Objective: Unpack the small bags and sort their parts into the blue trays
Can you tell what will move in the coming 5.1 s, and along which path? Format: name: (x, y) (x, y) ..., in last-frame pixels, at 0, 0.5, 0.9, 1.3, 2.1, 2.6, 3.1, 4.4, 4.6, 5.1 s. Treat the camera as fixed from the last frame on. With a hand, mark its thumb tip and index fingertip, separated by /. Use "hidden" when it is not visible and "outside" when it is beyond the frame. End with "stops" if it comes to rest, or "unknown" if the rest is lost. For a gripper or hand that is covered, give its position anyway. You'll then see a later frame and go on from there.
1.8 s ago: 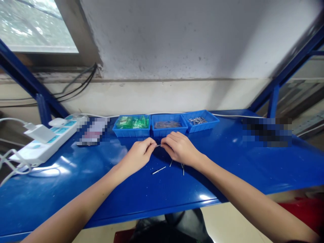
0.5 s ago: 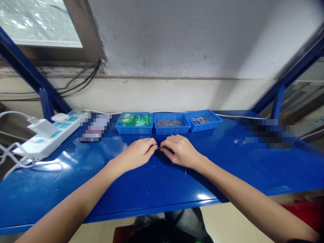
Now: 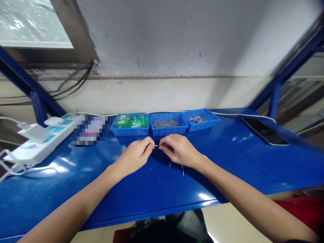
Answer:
thin metal pin: hidden hidden (168, 155) (159, 146) hidden hidden hidden hidden hidden hidden
thin metal pin: hidden hidden (171, 145) (172, 145) (172, 145) (165, 140) (166, 139) hidden hidden hidden
thin metal pin: hidden hidden (182, 149) (182, 149) (182, 149) hidden hidden (169, 138) stops
left hand: (153, 144)/(153, 150) (158, 145)/(157, 150) (166, 156)/(167, 156) (155, 142)/(157, 147) (169, 146)/(167, 144) (163, 138)/(162, 145) (163, 138)/(163, 141) (166, 139)/(166, 142) (166, 140)/(166, 142) (165, 139)/(166, 146)
right hand: (160, 149)/(160, 145) (164, 144)/(164, 144) (212, 108)/(215, 103) (162, 148)/(161, 147) (201, 112)/(201, 111) (168, 141)/(168, 142) (170, 137)/(170, 140) (174, 137)/(174, 139) stops

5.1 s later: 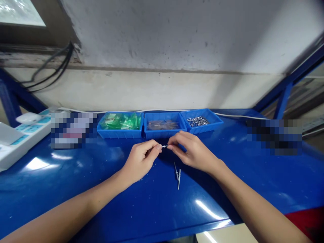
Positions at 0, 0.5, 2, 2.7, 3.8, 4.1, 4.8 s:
thin metal pin: (179, 180) (179, 180) (178, 182) (165, 144) hidden hidden hidden
thin metal pin: (176, 171) (176, 171) (176, 171) (176, 171) (202, 171) (154, 149) (155, 152)
left hand: (160, 146)/(161, 154) (173, 168)/(171, 169) (177, 176)/(183, 177) (162, 143)/(162, 149) (197, 167)/(196, 168) (151, 147)/(152, 153) (152, 152)/(152, 155)
right hand: (171, 147)/(171, 147) (198, 119)/(202, 119) (197, 120)/(204, 111) (170, 145)/(170, 147) (201, 117)/(198, 113) (162, 153)/(161, 146) (160, 151)/(160, 153)

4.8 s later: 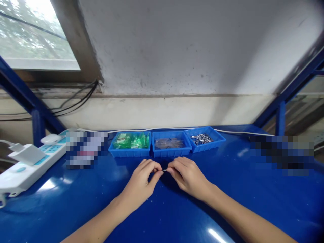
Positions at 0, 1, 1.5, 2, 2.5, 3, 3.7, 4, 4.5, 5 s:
blue plastic tray: (204, 139) (204, 139) (204, 139) (218, 151) (212, 145) (206, 139) (206, 149) (202, 148) (208, 144) (216, 145)
blue plastic tray: (171, 143) (171, 143) (171, 143) (171, 143) (183, 153) (173, 141) (165, 143) (165, 142) (170, 144) (171, 146)
left hand: (161, 171)/(160, 174) (158, 168)/(159, 177) (159, 170)/(162, 168) (166, 173)/(171, 158) (173, 167)/(181, 157) (171, 157)/(170, 155) (173, 158)/(173, 146) (173, 159)/(169, 143) (177, 164)/(176, 147) (176, 165)/(177, 151)
right hand: (168, 170)/(169, 171) (171, 170)/(171, 172) (197, 141)/(199, 138) (222, 149)/(222, 157) (222, 138)/(222, 140) (216, 137)/(214, 135) (202, 143)/(201, 135) (197, 145)/(199, 135) (203, 146)/(204, 134) (208, 145)/(210, 134)

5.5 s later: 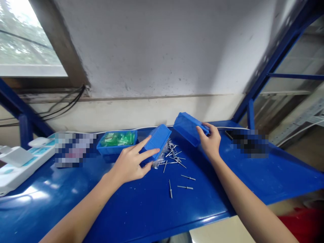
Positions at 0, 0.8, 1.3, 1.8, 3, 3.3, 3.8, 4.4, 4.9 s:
blue plastic tray: (190, 129) (164, 128) (167, 144) (155, 137) (184, 127) (183, 130) stops
blue plastic tray: (156, 142) (127, 127) (119, 125) (114, 125) (156, 132) (156, 130) stops
blue plastic tray: (116, 142) (116, 142) (116, 142) (116, 142) (116, 142) (116, 142) (116, 142) (107, 145) (136, 142)
left hand: (150, 160)/(158, 151) (119, 138)/(111, 125) (107, 133)/(99, 123) (104, 134)/(94, 125) (150, 137)/(155, 136) (152, 137)/(157, 133) (109, 141)/(108, 129) (106, 153)/(91, 121) (139, 153)/(156, 136)
right hand: (198, 128)/(202, 124) (172, 130)/(172, 122) (184, 145)/(176, 133) (176, 137)/(165, 125) (199, 128)/(198, 123) (199, 128)/(197, 124) (197, 126)/(196, 123) (200, 121)/(199, 122) (139, 172)/(140, 151)

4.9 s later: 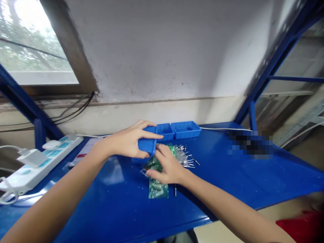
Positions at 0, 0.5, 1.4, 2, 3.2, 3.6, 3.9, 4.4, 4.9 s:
blue plastic tray: (144, 144) (128, 135) (130, 137) (129, 134) (127, 140) stops
small green bag of parts: hidden hidden hidden hidden hidden hidden hidden (145, 165) (142, 160)
left hand: (147, 154)/(162, 138) (135, 147)/(145, 131) (121, 147)/(122, 139) (138, 140)/(145, 132) unknown
right hand: (147, 172)/(147, 152) (146, 173)/(143, 160) (167, 134)/(169, 126) (171, 137)/(170, 130) (155, 154)/(153, 153) (132, 242)/(128, 218) (131, 200)/(134, 189) (145, 161)/(142, 162) (150, 172)/(140, 167)

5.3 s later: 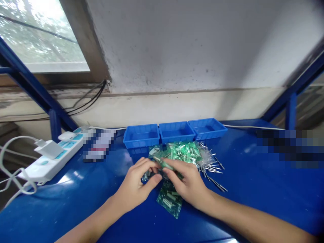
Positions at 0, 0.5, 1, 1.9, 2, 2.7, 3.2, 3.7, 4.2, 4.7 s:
small green bag of parts: (161, 164) (142, 120) (141, 138) (141, 138) (141, 138) (141, 138) hidden hidden hidden hidden
small green bag of parts: hidden (151, 170) (151, 172) (167, 157) (166, 167) (162, 160) (152, 149) (146, 141) (140, 139) (140, 139)
small green bag of parts: hidden hidden hidden hidden hidden hidden hidden (162, 165) (167, 155) (173, 157)
left hand: (158, 172)/(160, 173) (137, 128)/(138, 122) (154, 166)/(149, 156) (162, 159)/(166, 165) (156, 152)/(163, 161) (157, 153)/(163, 165) (147, 142)/(149, 134) (149, 147)/(151, 143) (161, 151)/(167, 157) (165, 164)/(174, 162)
right hand: (167, 171)/(159, 164) (177, 162)/(169, 149) (173, 163)/(167, 159) (176, 163)/(176, 145) (178, 169)/(169, 165) (172, 166)/(161, 155) (177, 159)/(168, 155) (172, 163)/(167, 164) (178, 156)/(172, 152) (178, 152)/(175, 165)

